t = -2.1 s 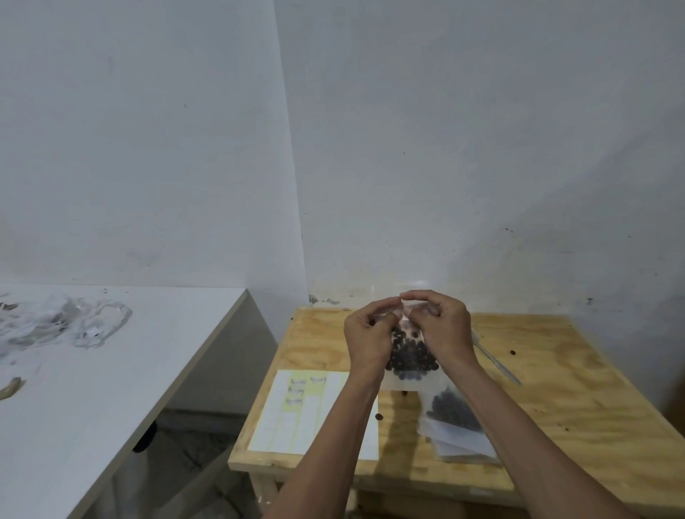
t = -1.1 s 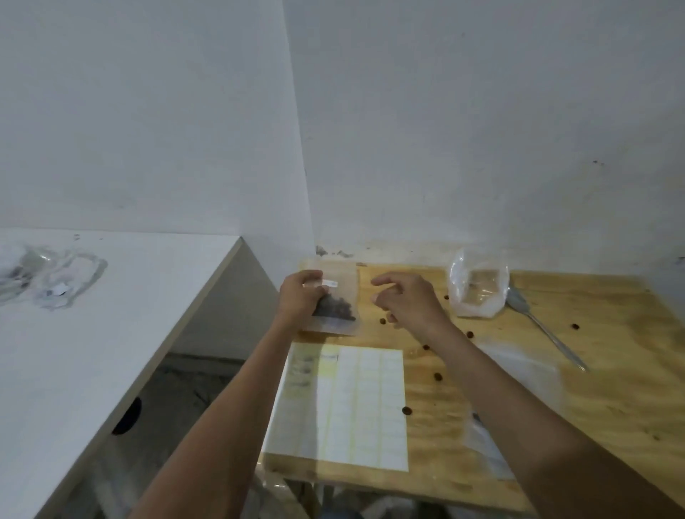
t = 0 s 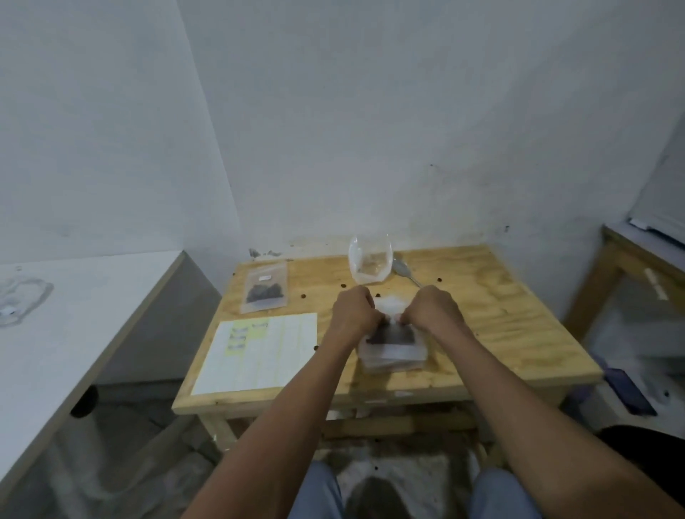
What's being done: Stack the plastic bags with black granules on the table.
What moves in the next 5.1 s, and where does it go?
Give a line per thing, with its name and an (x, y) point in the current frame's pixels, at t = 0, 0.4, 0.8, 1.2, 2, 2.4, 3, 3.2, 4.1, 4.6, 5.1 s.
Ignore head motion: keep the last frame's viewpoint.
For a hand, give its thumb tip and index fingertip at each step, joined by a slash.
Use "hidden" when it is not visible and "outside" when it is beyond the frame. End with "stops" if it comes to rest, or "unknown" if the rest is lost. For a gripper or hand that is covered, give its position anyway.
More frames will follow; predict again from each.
clear zip bag of black granules: (392, 330) (380, 304) (314, 277) (294, 282) (300, 286) (315, 282) (290, 285) (271, 275) (260, 285) stops
clear zip bag of black granules: hidden (383, 337) (383, 337) (383, 337) (383, 337) (383, 337) (383, 337) (383, 337) (383, 337) (389, 334) (382, 314)
small white sticker label: (240, 329) (240, 329) hidden hidden (291, 258) (310, 257) (289, 268) (269, 267) (266, 271) stops
left hand: (385, 316)/(373, 309) (367, 285)/(357, 281) (247, 298)/(235, 294) (238, 325)/(223, 318) (285, 261)/(267, 251) (307, 257)/(302, 248) (274, 270)/(268, 250) (259, 274)/(260, 263) (298, 275)/(298, 278) (368, 321)/(357, 321) (359, 302)/(356, 296)
right hand: (400, 319)/(418, 313) (380, 275)/(380, 268) (318, 249)/(314, 236) (299, 255)/(293, 243) (299, 247)/(302, 243) (316, 252)/(314, 239) (294, 270)/(290, 256) (273, 265)/(280, 248) (317, 260)/(318, 263) (387, 319)/(401, 320) (387, 293)/(387, 287)

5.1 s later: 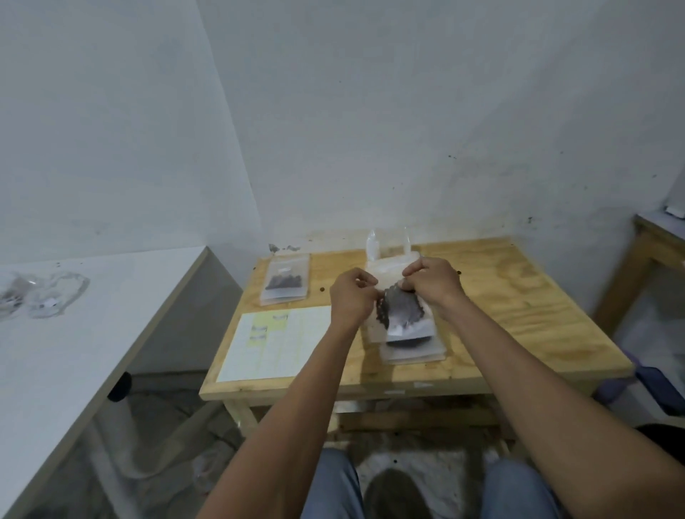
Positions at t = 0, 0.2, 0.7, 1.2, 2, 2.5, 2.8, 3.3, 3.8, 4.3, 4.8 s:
clear zip bag of black granules: (400, 306) (370, 282) (314, 278) (321, 282) (333, 282) (325, 285) (294, 272) (285, 279) stops
clear zip bag of black granules: (412, 345) (412, 345) (412, 345) (412, 345) (412, 345) (412, 345) (412, 345) (412, 345) (412, 345) (411, 331) (399, 291)
small white sticker label: (259, 329) (259, 329) (259, 314) (259, 300) (323, 261) (317, 266) (289, 255) hidden hidden hidden hidden
left hand: (377, 294)/(374, 288) (325, 270)/(315, 269) (259, 326)/(236, 315) (257, 301)/(242, 289) (320, 261)/(314, 250) (310, 272)/(309, 253) (280, 267)/(276, 247) (273, 276)/(274, 275) (332, 270)/(323, 273) (391, 317)/(384, 315) (377, 284)/(369, 277)
right hand: (405, 285)/(405, 279) (375, 261)/(376, 253) (320, 256)/(317, 246) (326, 262)/(325, 252) (330, 257)/(330, 246) (324, 265)/(319, 249) (300, 263)/(299, 245) (283, 272)/(293, 269) (345, 256)/(348, 258) (403, 313)/(426, 317) (404, 278)/(404, 269)

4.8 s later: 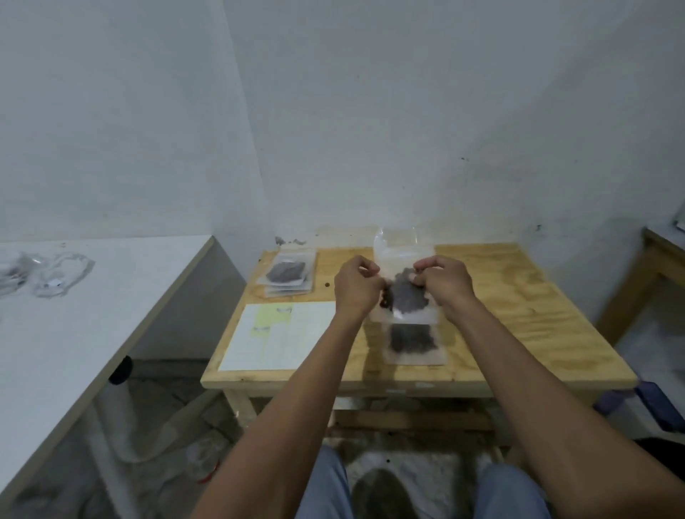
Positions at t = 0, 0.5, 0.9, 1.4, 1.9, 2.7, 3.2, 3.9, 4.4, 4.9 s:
clear zip bag of black granules: (406, 290) (354, 268) (348, 273) (355, 276) (365, 276) (335, 277) (288, 263) stops
clear zip bag of black granules: (412, 338) (412, 338) (412, 338) (412, 338) (412, 338) (412, 338) (412, 338) (412, 338) (418, 335) (349, 285)
small white sticker label: (284, 309) (287, 301) (289, 294) (292, 285) (355, 259) (330, 263) (288, 253) (288, 260) (288, 260) hidden
left hand: (384, 282)/(377, 274) (279, 304)/(265, 291) (272, 307)/(259, 292) (291, 285)/(283, 273) (348, 259)/(331, 245) (323, 265)/(321, 244) (277, 258)/(279, 251) (346, 274)/(345, 273) (403, 325)/(398, 319) (297, 285)/(290, 280)
right hand: (411, 277)/(412, 268) (360, 252)/(360, 244) (354, 260)/(353, 250) (363, 263)/(362, 253) (356, 255)/(369, 250) (337, 265)/(334, 252) (284, 258)/(295, 250) (365, 255)/(365, 255) (425, 325)/(431, 325) (356, 270)/(355, 261)

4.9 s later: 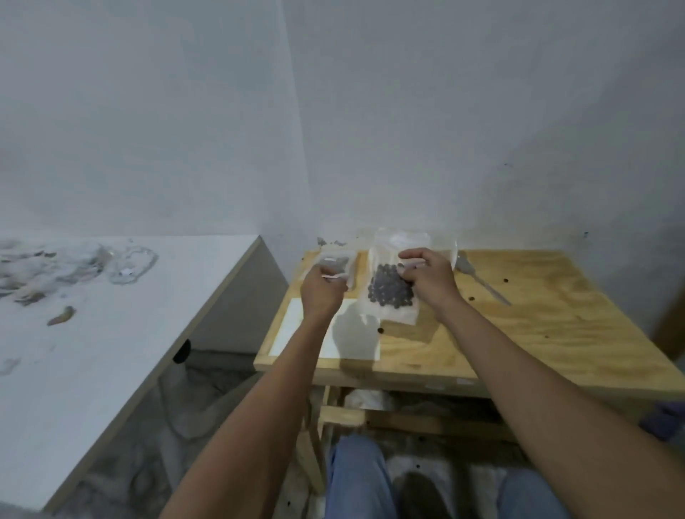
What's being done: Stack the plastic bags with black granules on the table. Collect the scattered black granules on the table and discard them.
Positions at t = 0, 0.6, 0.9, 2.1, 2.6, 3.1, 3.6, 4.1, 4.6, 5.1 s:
clear zip bag of black granules: (392, 282) (346, 285) (352, 289) (374, 295) (338, 263) stops
small white sticker label: hidden hidden hidden (368, 279) (336, 253) hidden hidden hidden hidden hidden
handful of black granules: hidden hidden hidden hidden hidden hidden hidden (379, 332) (416, 296) (412, 306)
left hand: (343, 280)/(336, 275) (309, 317)/(292, 310) (301, 313)/(290, 304) (361, 283)/(362, 274) (332, 252)/(329, 245) (326, 255)/(327, 251) (350, 285)/(353, 269) (364, 313)/(364, 303) (361, 315)/(359, 311) (360, 316)/(360, 310)
right hand: (400, 268)/(399, 259) (350, 271)/(350, 262) (355, 275)/(355, 266) (369, 280)/(371, 265) (336, 256)/(340, 243) (338, 252)/(343, 249) (374, 292)/(369, 292) (376, 328)/(376, 324) (426, 292)/(413, 298) (409, 301)/(416, 301)

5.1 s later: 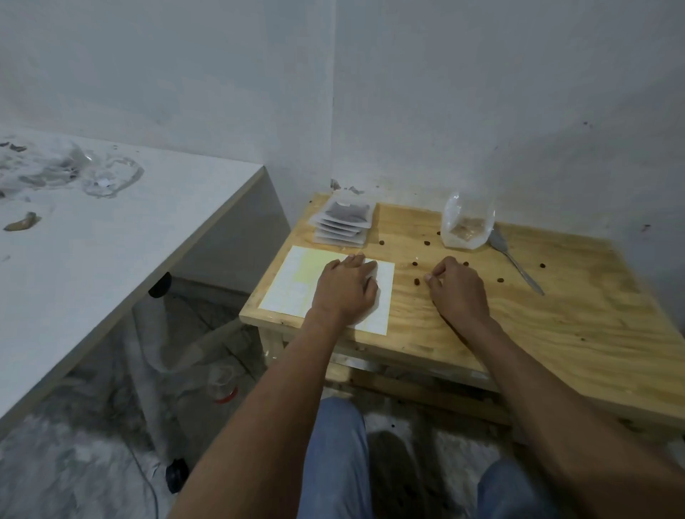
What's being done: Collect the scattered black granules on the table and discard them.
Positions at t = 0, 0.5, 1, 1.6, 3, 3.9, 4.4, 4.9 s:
handful of black granules: (431, 278) hidden hidden hidden (427, 255) (426, 244) (426, 239) hidden
left hand: (370, 280)/(370, 272) (370, 281)/(370, 272) (369, 280)/(370, 271) (372, 277)/(371, 269) (399, 291)/(377, 250) stops
right hand: (429, 271)/(437, 273) (439, 264)/(447, 276) (449, 267)/(432, 264) (439, 262)/(430, 268) (430, 240)/(430, 245) (402, 222)/(401, 229) (423, 232)/(425, 238) (448, 219)/(443, 235)

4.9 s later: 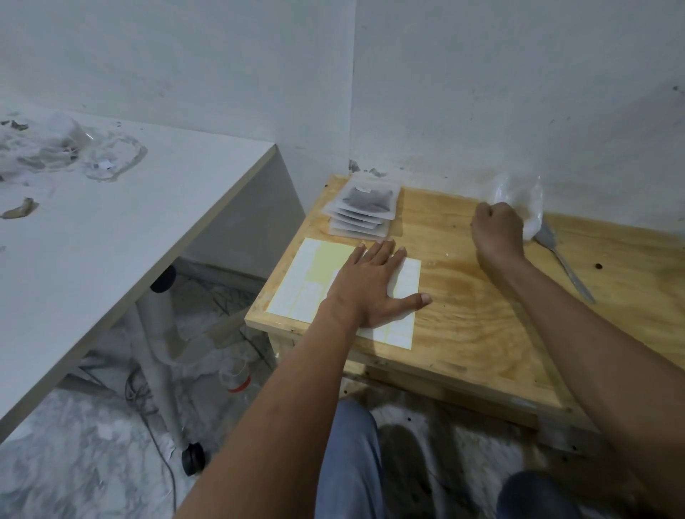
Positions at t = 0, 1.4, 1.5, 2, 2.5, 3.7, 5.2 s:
open crumpled plastic bag: (520, 205) (511, 195) (518, 204) stops
handful of black granules: hidden (520, 204) hidden hidden hidden (554, 251) (549, 278)
left hand: (426, 292)/(403, 244) (426, 293)/(403, 244) (428, 294)/(404, 245) (511, 305)/(471, 234) stops
right hand: (487, 209)/(479, 228) (521, 210)/(513, 204) (544, 213)/(538, 208) (502, 244)/(516, 257) (508, 237)/(503, 247) (545, 247)/(532, 244) (545, 269)/(558, 284)

